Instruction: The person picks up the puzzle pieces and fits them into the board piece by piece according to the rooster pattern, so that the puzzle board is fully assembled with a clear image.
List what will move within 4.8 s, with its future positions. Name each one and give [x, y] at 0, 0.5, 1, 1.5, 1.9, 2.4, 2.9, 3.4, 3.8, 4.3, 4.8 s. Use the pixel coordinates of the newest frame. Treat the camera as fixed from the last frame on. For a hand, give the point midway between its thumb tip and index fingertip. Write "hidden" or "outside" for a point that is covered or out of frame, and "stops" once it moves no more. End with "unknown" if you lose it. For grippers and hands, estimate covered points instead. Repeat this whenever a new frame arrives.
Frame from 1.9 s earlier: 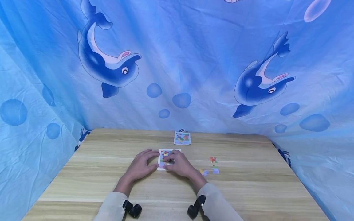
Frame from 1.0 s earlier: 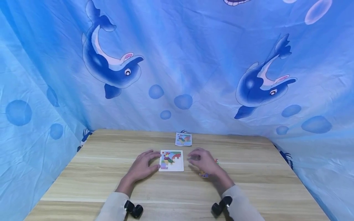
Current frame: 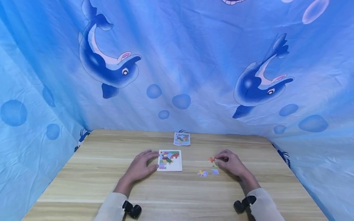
orange-red puzzle piece: [213, 160] [213, 160] [204, 157] [189, 158] [176, 159] stops
right hand: [213, 162] [213, 162] [204, 159] [189, 160] [178, 161] [175, 161] [175, 161] [175, 161] [171, 161] [171, 161] [192, 163]

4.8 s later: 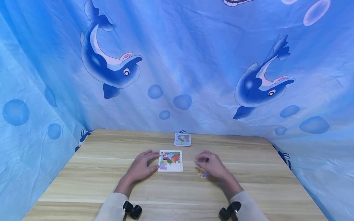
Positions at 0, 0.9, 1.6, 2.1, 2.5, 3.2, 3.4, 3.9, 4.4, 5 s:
yellow and purple puzzle piece: [203, 174] [203, 174] [203, 174] [204, 173] [199, 168] [175, 165] [172, 165] [170, 166] stops
right hand: [193, 163] [203, 175] [203, 178] [204, 176] [199, 171] [175, 166] [172, 167] [169, 169] [169, 168] [165, 167]

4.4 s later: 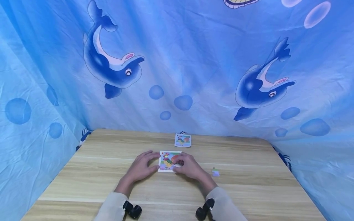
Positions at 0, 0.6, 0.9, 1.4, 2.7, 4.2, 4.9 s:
green and purple puzzle piece: [216, 173] [216, 173] [216, 173] [216, 173] [216, 172] [207, 171] [188, 165]
right hand: [169, 169] [165, 167] [165, 168] [166, 168] [214, 175] [206, 173] [187, 167]

